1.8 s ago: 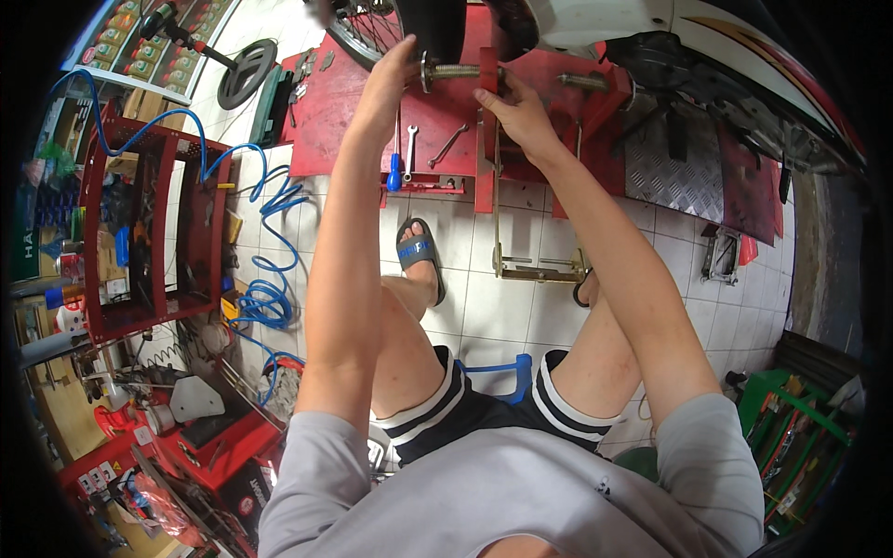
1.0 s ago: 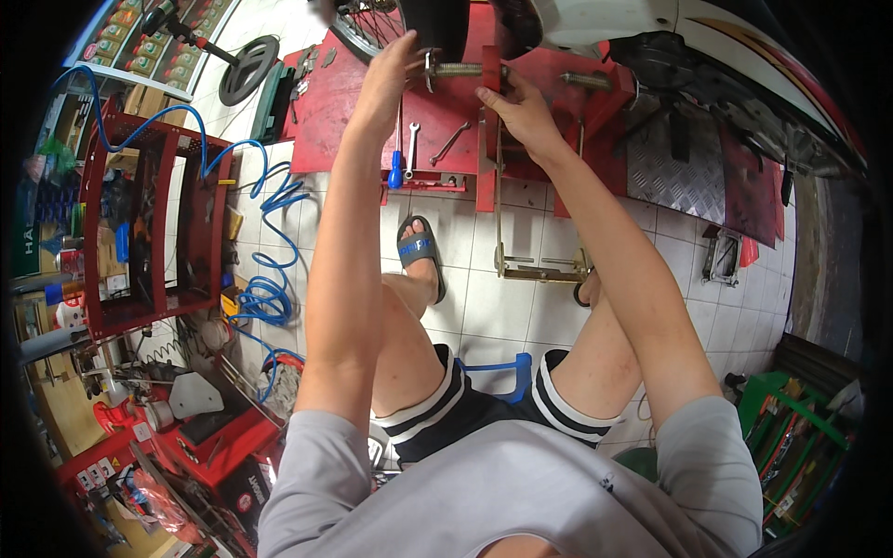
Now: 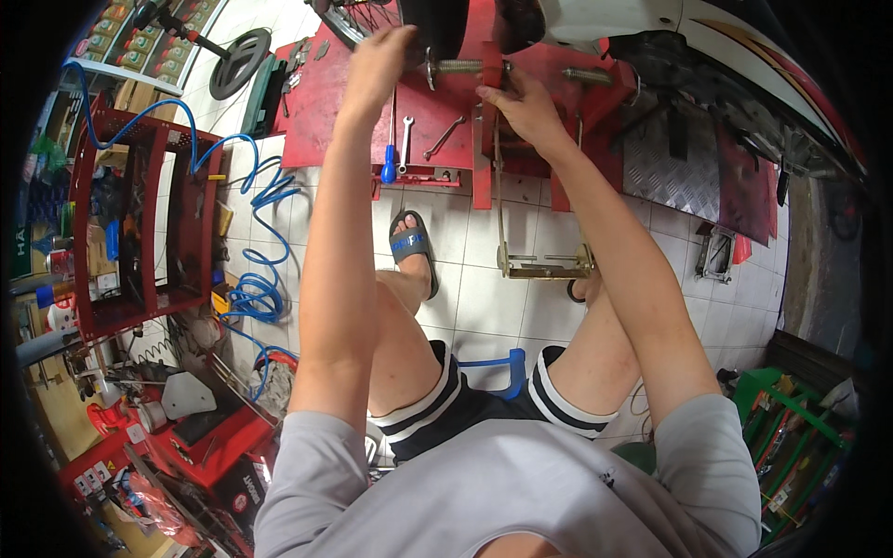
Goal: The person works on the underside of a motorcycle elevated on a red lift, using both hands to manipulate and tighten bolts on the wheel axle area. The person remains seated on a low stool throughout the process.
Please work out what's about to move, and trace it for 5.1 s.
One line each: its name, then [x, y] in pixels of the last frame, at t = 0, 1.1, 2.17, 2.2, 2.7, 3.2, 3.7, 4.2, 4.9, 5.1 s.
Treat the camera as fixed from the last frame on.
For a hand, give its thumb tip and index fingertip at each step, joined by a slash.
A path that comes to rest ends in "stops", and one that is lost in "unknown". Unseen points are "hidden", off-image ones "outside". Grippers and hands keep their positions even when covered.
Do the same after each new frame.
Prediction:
threaded clamp screw with hand wheel: [458, 66] [474, 64] stops
left hand: [411, 32]/[421, 38] [457, 69]/[464, 48] [462, 63]/[467, 37] [462, 66]/[467, 41] [456, 63]/[467, 40] [456, 69]/[469, 50] [457, 67]/[464, 49] [457, 67]/[470, 43] [459, 60]/[465, 33] [458, 68]/[471, 42]
right hand: [480, 90]/[488, 69] [480, 88]/[486, 69] [480, 98]/[493, 71] [481, 99]/[493, 71] [502, 115]/[512, 78] [510, 132]/[509, 100] [502, 132]/[501, 105] [502, 131]/[500, 108] stops

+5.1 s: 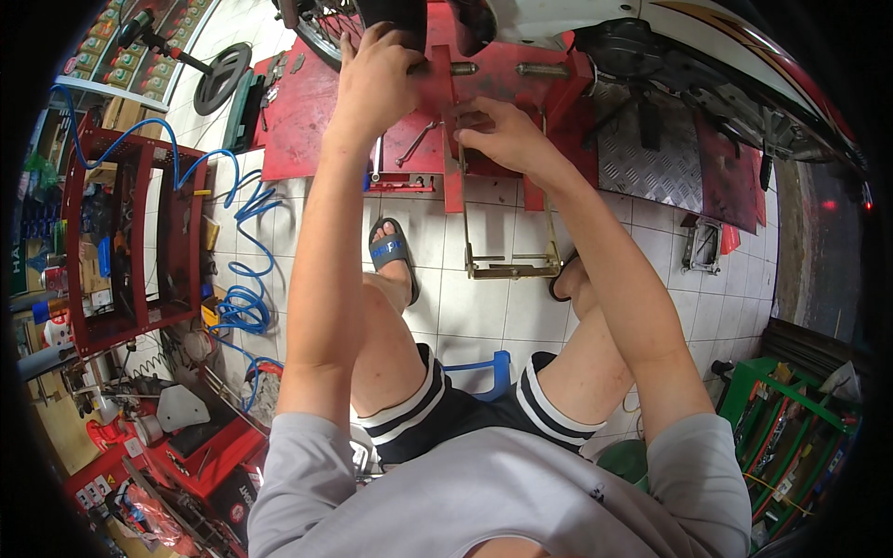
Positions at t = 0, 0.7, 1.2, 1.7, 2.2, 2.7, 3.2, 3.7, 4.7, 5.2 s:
threaded clamp screw with hand wheel: [430, 68] [432, 70] [436, 70] [441, 67] [446, 71] [447, 70] [452, 70] [456, 68] [460, 68] [465, 68]
left hand: [412, 75]/[423, 48] [418, 72]/[421, 52] [423, 71]/[427, 40] [382, 46]/[410, 68] [359, 30]/[391, 31] [352, 29]/[382, 22] [348, 34]/[381, 21] [353, 36]/[391, 26] [377, 44]/[405, 39] [377, 41]/[407, 37]
right hand: [461, 134]/[461, 115] [463, 138]/[458, 117] [470, 138]/[463, 123] [457, 108]/[466, 84] [449, 97]/[451, 80] stops

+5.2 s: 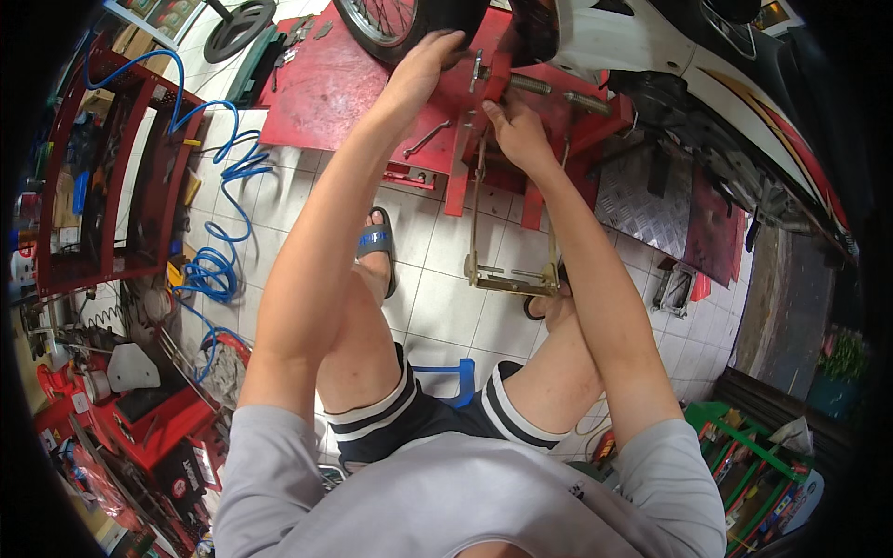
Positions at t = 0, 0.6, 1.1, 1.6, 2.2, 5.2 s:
left hand: [438, 28]/[465, 32] [443, 23]/[466, 23] [440, 25]/[464, 28] [440, 22]/[467, 27] [471, 69]/[468, 29] unknown

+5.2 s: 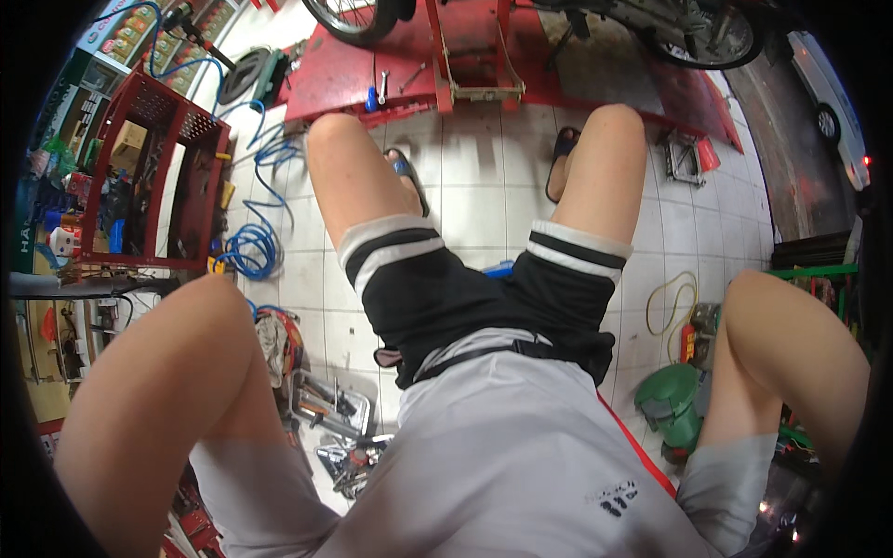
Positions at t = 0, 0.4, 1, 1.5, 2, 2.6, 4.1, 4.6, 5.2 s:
threaded clamp screw with hand wheel: hidden outside [442, 0] outside outside [428, 7] [445, 9] outside [451, 7]

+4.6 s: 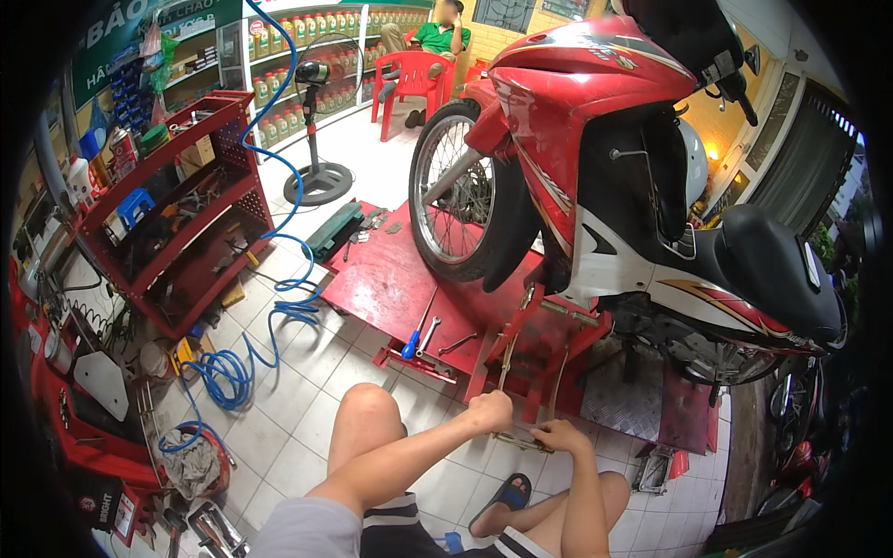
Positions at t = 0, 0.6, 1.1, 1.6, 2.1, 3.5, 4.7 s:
left hand: [498, 420]/[492, 404] [491, 425]/[479, 428] [484, 412]/[466, 420] [478, 409]/[460, 420] [489, 406]/[458, 417] [477, 394]/[474, 390] [446, 496]/[437, 495]
right hand: [530, 432]/[536, 436] [528, 432]/[535, 432] [514, 427]/[519, 430] [513, 429]/[518, 427] [525, 422]/[529, 415] [523, 411]/[530, 401] [573, 420]/[576, 407]

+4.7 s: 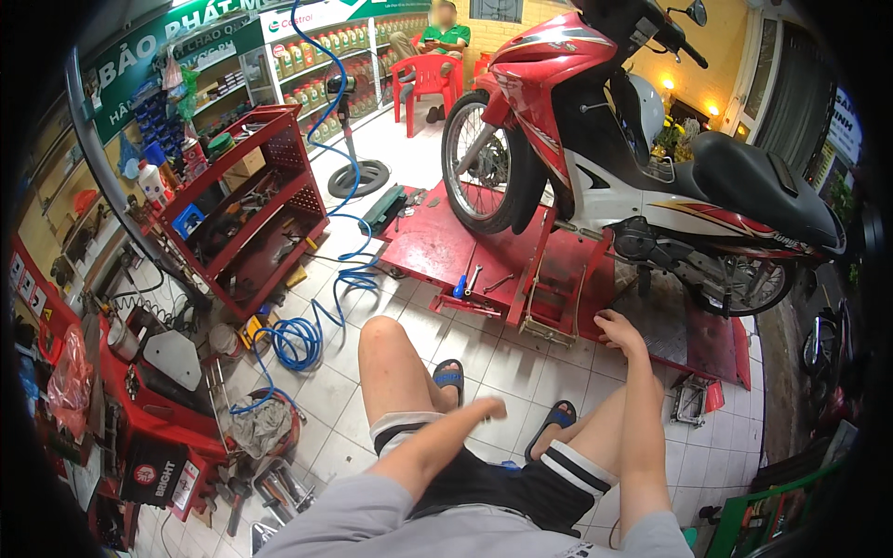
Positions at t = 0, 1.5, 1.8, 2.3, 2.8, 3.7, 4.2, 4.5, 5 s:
red metal motorcycle jack stand: [560, 279] [560, 279] [560, 279] [560, 279] [560, 279] [560, 279] [571, 266] stops
dark steel wrench: [498, 283] [498, 283] [498, 283] [498, 283] [498, 283] [502, 275] [510, 267] stops
left hand: [509, 417]/[500, 420] [537, 431]/[522, 426] [568, 300]/[561, 301] [525, 311]/[520, 315] [478, 274]/[473, 275] [510, 251]/[507, 253] [550, 217]/[550, 211] [547, 216]/[545, 220] [535, 204]/[538, 221]
right hand: [605, 321]/[608, 315] [573, 329]/[576, 321] [591, 332]/[588, 326] [605, 288]/[611, 289] [586, 305]/[583, 305] [607, 266]/[609, 264] [617, 243]/[617, 238] stops

